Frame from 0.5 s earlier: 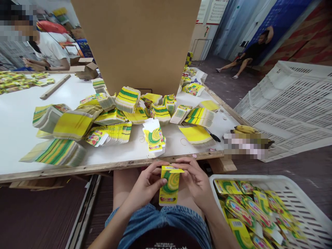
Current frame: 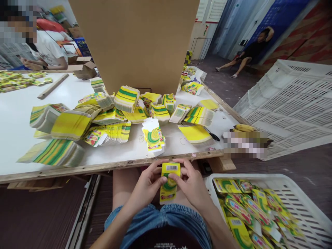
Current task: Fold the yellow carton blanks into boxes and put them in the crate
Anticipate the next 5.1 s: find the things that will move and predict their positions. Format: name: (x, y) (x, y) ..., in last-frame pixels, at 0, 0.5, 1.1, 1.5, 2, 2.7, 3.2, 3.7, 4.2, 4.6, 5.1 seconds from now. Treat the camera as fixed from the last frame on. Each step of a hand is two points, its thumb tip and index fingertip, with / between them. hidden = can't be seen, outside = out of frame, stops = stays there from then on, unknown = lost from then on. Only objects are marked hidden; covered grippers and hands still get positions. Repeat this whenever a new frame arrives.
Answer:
yellow carton blank: (170, 182) (177, 183) hidden hidden hidden hidden hidden hidden hidden hidden hidden
yellow carton blank: (153, 135) (153, 135) (153, 134) (174, 151) (158, 170) (161, 165) (165, 188) (165, 182) (172, 185) hidden hidden
left hand: (170, 179)/(170, 161) (178, 182)/(176, 165) (155, 154)/(160, 148) (163, 180)/(173, 175) (153, 166)/(164, 160) (162, 170)/(150, 153) (165, 187)/(162, 168) (165, 180)/(167, 163) (173, 184)/(173, 166) (160, 153)/(160, 139) (150, 151)/(156, 148)
right hand: (172, 174)/(172, 163) (178, 168)/(174, 164) (184, 167)/(182, 169) (182, 161)/(179, 159) (168, 171)/(167, 167) (167, 171)/(169, 166) (172, 171)/(171, 177) (172, 174)/(168, 164) (174, 173)/(172, 163) (238, 175)/(237, 169) (179, 164)/(173, 167)

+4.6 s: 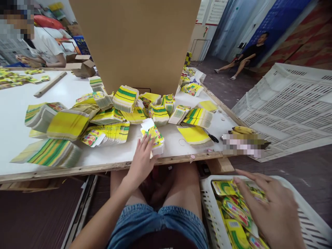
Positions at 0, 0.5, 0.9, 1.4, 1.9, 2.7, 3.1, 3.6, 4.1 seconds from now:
yellow carton blank: (152, 134) (153, 137) (181, 150) (162, 167) (161, 166) (167, 190) (166, 183) stops
left hand: (159, 154)/(158, 140) (149, 153)/(155, 150) (163, 175)/(168, 167) (154, 170)/(169, 159) (161, 166)/(163, 167) (164, 185)/(162, 170) (164, 179)/(164, 165) (166, 177)/(165, 162) (164, 176)/(163, 162)
right hand: (237, 178)/(235, 172) (178, 167)/(172, 169) (185, 167)/(183, 166) (172, 175)/(168, 174) (168, 175)/(166, 183) (174, 173)/(172, 177) (175, 173)/(169, 167) (169, 175)/(168, 164) (169, 174)/(169, 162)

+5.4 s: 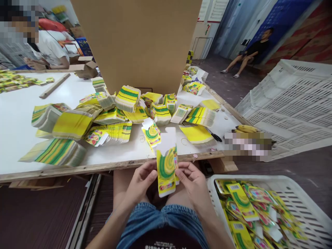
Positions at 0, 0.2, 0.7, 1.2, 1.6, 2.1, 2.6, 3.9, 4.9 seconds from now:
yellow carton blank: (167, 165) (163, 174) (171, 176) (164, 173) (167, 170) (171, 175) (171, 194) (180, 187) hidden
yellow carton blank: (151, 133) (151, 133) (151, 133) (151, 133) (151, 133) (151, 133) (151, 133) (151, 133) (160, 139)
left hand: (160, 174)/(163, 172) (156, 172)/(167, 174) (162, 173)/(170, 168) (162, 170)/(167, 162) (165, 169)/(164, 162) (167, 176)/(163, 157) (169, 187)/(166, 175) (178, 180)/(178, 167) (163, 160)/(166, 150)
right hand: (175, 170)/(175, 168) (171, 175)/(170, 174) (169, 177)/(161, 176) (168, 177)/(164, 170) (170, 173)/(166, 180) (176, 175)/(175, 159) (178, 173)/(174, 180) (187, 171)/(183, 168) (169, 147)/(170, 146)

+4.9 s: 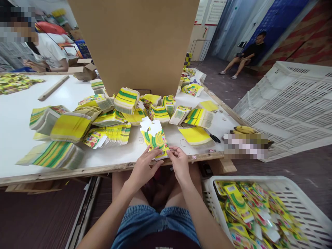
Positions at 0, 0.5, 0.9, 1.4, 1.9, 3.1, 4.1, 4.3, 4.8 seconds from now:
yellow carton blank: (158, 141) (156, 157) (158, 162) (156, 161) (159, 174) (162, 183) (169, 188) (206, 182) hidden
left hand: (162, 162)/(164, 152) (150, 160)/(162, 157) (155, 162)/(161, 158) (157, 165)/(148, 154) (157, 177)/(155, 158) (162, 179)/(161, 163) (170, 183)/(167, 167) (165, 167)/(165, 153) (158, 155)/(162, 149)
right hand: (167, 149)/(169, 147) (168, 169)/(168, 165) (165, 169)/(164, 165) (162, 171)/(163, 176) (168, 172)/(167, 158) (166, 176)/(166, 163) (174, 171)/(171, 169) (208, 170)/(206, 168) (177, 164)/(175, 166)

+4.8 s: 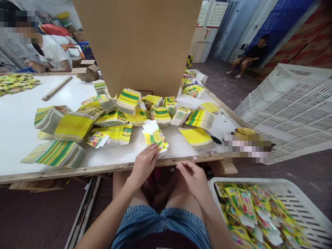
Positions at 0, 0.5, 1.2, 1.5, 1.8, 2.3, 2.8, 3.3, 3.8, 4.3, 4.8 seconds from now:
yellow carton blank: (155, 137) (156, 139) (157, 160) (158, 162) (158, 161) (162, 167) (167, 182) (168, 182) (168, 179) (179, 180) hidden
left hand: (159, 155)/(163, 149) (158, 158)/(162, 152) (151, 158)/(161, 154) (153, 161)/(162, 159) (156, 160)/(158, 157) (159, 171)/(152, 150) (164, 182)/(159, 156) (167, 178)/(167, 162) (168, 176)/(166, 160) (176, 178)/(176, 163) (159, 156)/(165, 151)
right hand: (179, 164)/(176, 167) (165, 147)/(166, 141) (167, 166)/(167, 164) (167, 168)/(166, 167) (165, 168)/(164, 174) (170, 169)/(171, 153) (175, 165)/(173, 156) (171, 172)/(170, 163) (171, 172)/(171, 161) (186, 169)/(184, 163) (195, 169)/(191, 170)

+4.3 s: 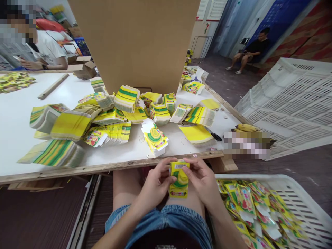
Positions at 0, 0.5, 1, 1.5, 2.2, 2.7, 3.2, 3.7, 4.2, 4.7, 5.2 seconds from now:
yellow carton blank: (154, 135) (155, 135) (163, 143) (164, 167) (165, 167) (168, 184) (168, 185) (168, 183) (234, 169) hidden hidden
yellow carton blank: hidden hidden (152, 134) (152, 134) (152, 134) (152, 134) (152, 134) (152, 134) (152, 132) (163, 143) (168, 173)
left hand: (175, 176)/(176, 161) (158, 154)/(164, 148) (157, 162)/(164, 157) (156, 162)/(166, 157) (163, 165)/(159, 156) (167, 183)/(164, 169) (169, 182)/(167, 167) (170, 179)/(168, 163) (170, 157)/(164, 137) (157, 161)/(166, 154) (160, 166)/(168, 160)
right hand: (185, 167)/(184, 161) (195, 166)/(191, 167) (178, 158)/(172, 160) (175, 171)/(173, 168) (168, 172)/(170, 176) (175, 172)/(172, 170) (179, 170)/(171, 169) (170, 174)/(170, 164) (224, 169)/(225, 162) (183, 162)/(177, 162) (176, 174)/(175, 170)

